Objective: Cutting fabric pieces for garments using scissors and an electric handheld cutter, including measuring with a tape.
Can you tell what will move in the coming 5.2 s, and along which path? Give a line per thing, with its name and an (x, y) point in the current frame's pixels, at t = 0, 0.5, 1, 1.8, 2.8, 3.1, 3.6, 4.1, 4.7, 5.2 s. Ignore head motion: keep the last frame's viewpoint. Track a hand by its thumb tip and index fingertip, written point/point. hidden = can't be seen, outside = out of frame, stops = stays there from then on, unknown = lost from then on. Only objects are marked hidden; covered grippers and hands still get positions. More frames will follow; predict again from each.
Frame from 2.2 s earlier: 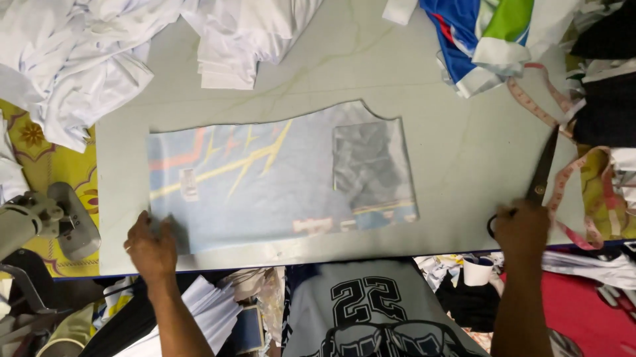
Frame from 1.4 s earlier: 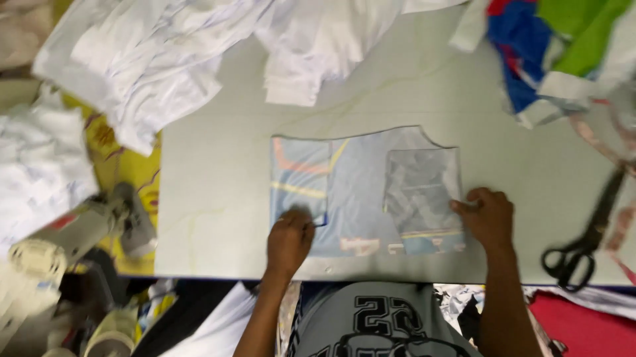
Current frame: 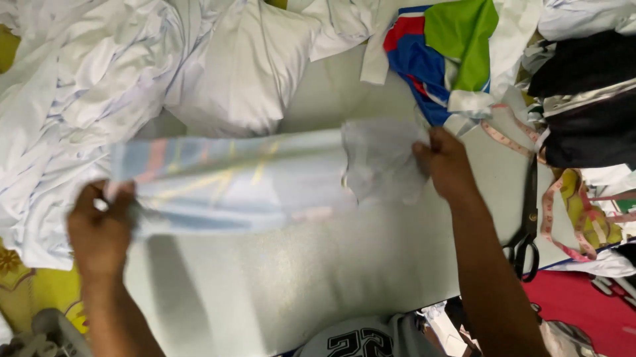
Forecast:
pale blue garment piece with yellow lines and gray pocket: (273, 178) (260, 121) stops
blue fabric with red stripe and white border: (442, 58) (446, 55) (391, 179) (348, 220) (228, 214) (298, 223) (306, 262) (301, 193) (312, 342) (285, 226)
left hand: (128, 185)/(118, 197) (424, 266)/(427, 264) outside (319, 273)/(317, 275) outside outside/(183, 355) (166, 285)/(171, 280) outside outside outside
right hand: (415, 146)/(418, 143) (446, 84)/(446, 80) (360, 275)/(337, 252) (371, 257)/(368, 253) (531, 234)/(504, 221) (451, 318)/(428, 283) (456, 217)/(459, 221) (542, 136)/(542, 146) (528, 257)/(524, 247) (538, 201)/(541, 194)

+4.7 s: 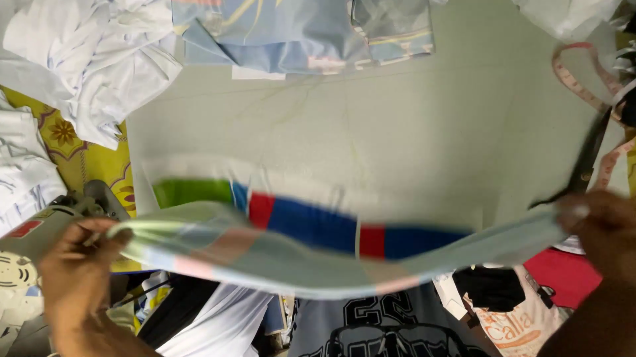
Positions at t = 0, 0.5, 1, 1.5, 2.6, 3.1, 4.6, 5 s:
black tailor's scissors: (581, 174) (581, 174) (581, 174) (581, 174) (581, 174) (573, 181) (358, 257) (358, 263)
blue fabric with red stripe and white border: (318, 248) (309, 121) (302, 167) (302, 176) (306, 170) (302, 168) (302, 172) (302, 173)
left hand: (129, 230)/(118, 220) (30, 174)/outside (185, 239)/(179, 225) (243, 182)/(215, 166) (206, 125)/(197, 124) (254, 138)/(235, 125) stops
right hand: (561, 213)/(560, 202) (595, 148)/(601, 138) (472, 213)/(476, 208) (444, 156)/(463, 130) (458, 106)/(462, 104) (545, 201)/(554, 200) (346, 295)/(354, 293) (345, 299)/(359, 310)

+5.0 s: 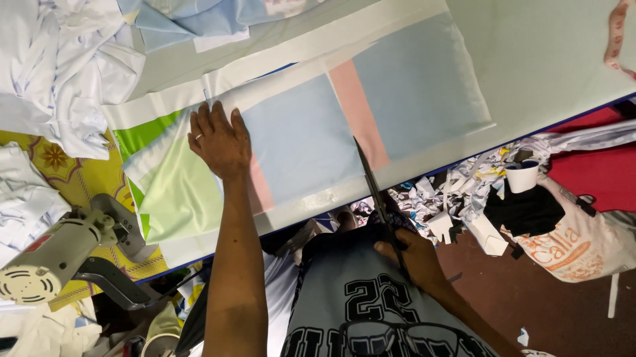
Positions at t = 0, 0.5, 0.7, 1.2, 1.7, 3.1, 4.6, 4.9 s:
black tailor's scissors: (381, 208) (376, 190) (372, 178) (361, 140) (351, 107) (505, 48) (341, 225) (336, 224)
blue fabric with red stripe and white border: (298, 134) (297, 128) (294, 128) (293, 126) (287, 125) (266, 148) (281, 142) (278, 143)
blue fabric panel with pink stripe and white border: hidden hidden hidden hidden hidden (461, 51) (494, 34) (494, 34)
left hand: (235, 111)/(217, 104) (235, 109)/(217, 103) (235, 108)/(218, 103) (237, 106)/(218, 101) (240, 108)/(218, 101) (357, 139)/(339, 107) (239, 124)/(234, 116) (239, 125)/(234, 116)
right hand: (376, 245)/(394, 253) (364, 217)/(382, 229) (359, 201)/(376, 213) (350, 162)/(368, 180) (339, 129)/(362, 155) (487, 82)/(528, 78) (358, 253)/(359, 261) (345, 260)/(360, 264)

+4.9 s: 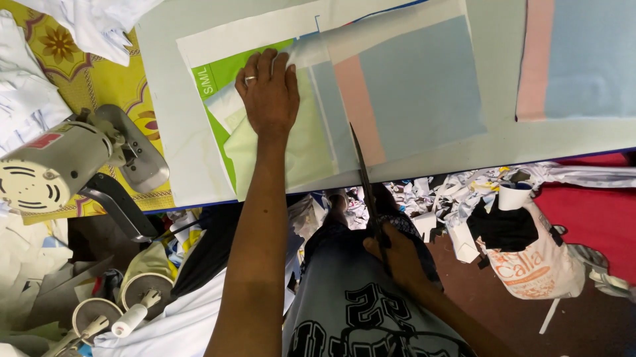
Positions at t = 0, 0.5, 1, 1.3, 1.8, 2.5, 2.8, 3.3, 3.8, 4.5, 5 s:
black tailor's scissors: (370, 202) (369, 183) (364, 158) (360, 138) (347, 107) (347, 77) (370, 70) outside hidden hidden hidden
blue fabric with red stripe and white border: (333, 99) (332, 98) (334, 91) (332, 92) (332, 89) (340, 91) (414, 72) stops
green fabric end piece: hidden hidden hidden hidden hidden hidden hidden (269, 131) (377, 174) (184, 336) (225, 169)
left hand: (289, 67)/(285, 56) (290, 66)/(285, 55) (292, 64)/(284, 54) (292, 63)/(282, 52) (291, 61)/(281, 48) (293, 62)/(282, 50) (299, 74)/(282, 55) (242, 107)/(236, 103) (345, 176)/(349, 186) outside (169, 181)/(173, 185)
right hand: (366, 240)/(380, 247) (361, 216)/(381, 225) (353, 196)/(365, 205) (351, 177)/(362, 199) (337, 137)/(351, 156) (331, 98)/(352, 128) (353, 102)/(369, 118) (605, 128)/(625, 148) unknown

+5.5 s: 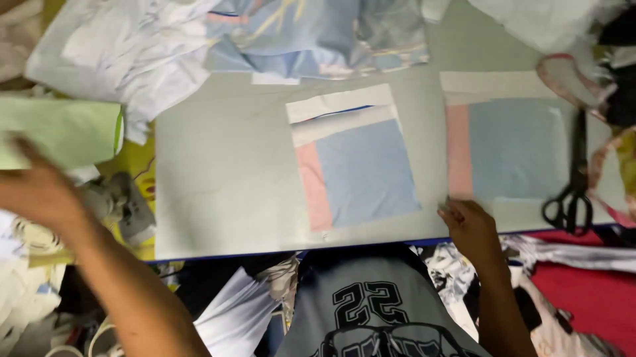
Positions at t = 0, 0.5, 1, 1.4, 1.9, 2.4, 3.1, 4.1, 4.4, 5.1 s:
blue fabric with red stripe and white border: (353, 161) (347, 162) (345, 166) (345, 164) (343, 118) (358, 140) (358, 172) (359, 128) (356, 117) (348, 162)
green fabric end piece: (144, 186) (74, 144) stops
right hand: (444, 213)/(446, 204) (468, 182)/(475, 175) (379, 115)/(380, 113) (389, 114)/(388, 113) (395, 69)/(395, 61) (530, 207)/(503, 154) (455, 284)/(421, 273) (412, 85)/(411, 83) (404, 92)/(410, 83) (389, 107)/(392, 107)

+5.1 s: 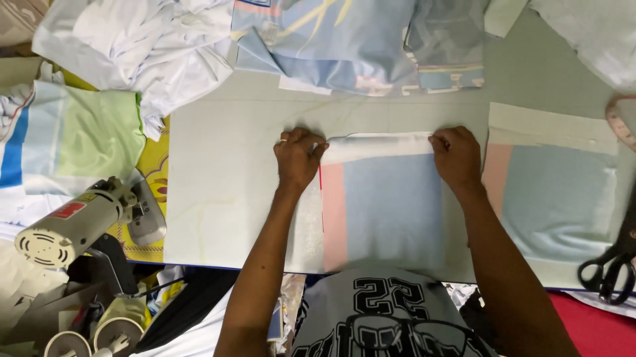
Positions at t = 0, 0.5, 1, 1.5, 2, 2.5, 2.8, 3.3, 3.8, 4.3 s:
blue fabric with red stripe and white border: (382, 201) (387, 202) (375, 176) (365, 182) (365, 182) (365, 182) (365, 182) hidden hidden hidden
blue fabric panel with pink stripe and white border: (552, 183) (552, 183) (552, 183) (508, 193) (543, 240) (493, 311) (441, 240) (359, 203) stops
left hand: (324, 146)/(322, 143) (336, 155)/(329, 142) (372, 172)/(368, 157) (429, 230)/(423, 216) (440, 253)/(435, 244) (367, 260)/(369, 244) (292, 176)/(281, 158) (302, 239)/(298, 232) (311, 252)/(305, 243) (305, 150)/(302, 141)
right hand: (432, 136)/(435, 136) (434, 139)/(441, 136) (447, 200)/(460, 191) (528, 254)/(541, 260) (596, 299)/(607, 289) (576, 269)/(589, 259) (597, 174)/(606, 177) (433, 224)/(436, 218) (434, 247)/(433, 239) (430, 244)/(430, 235)

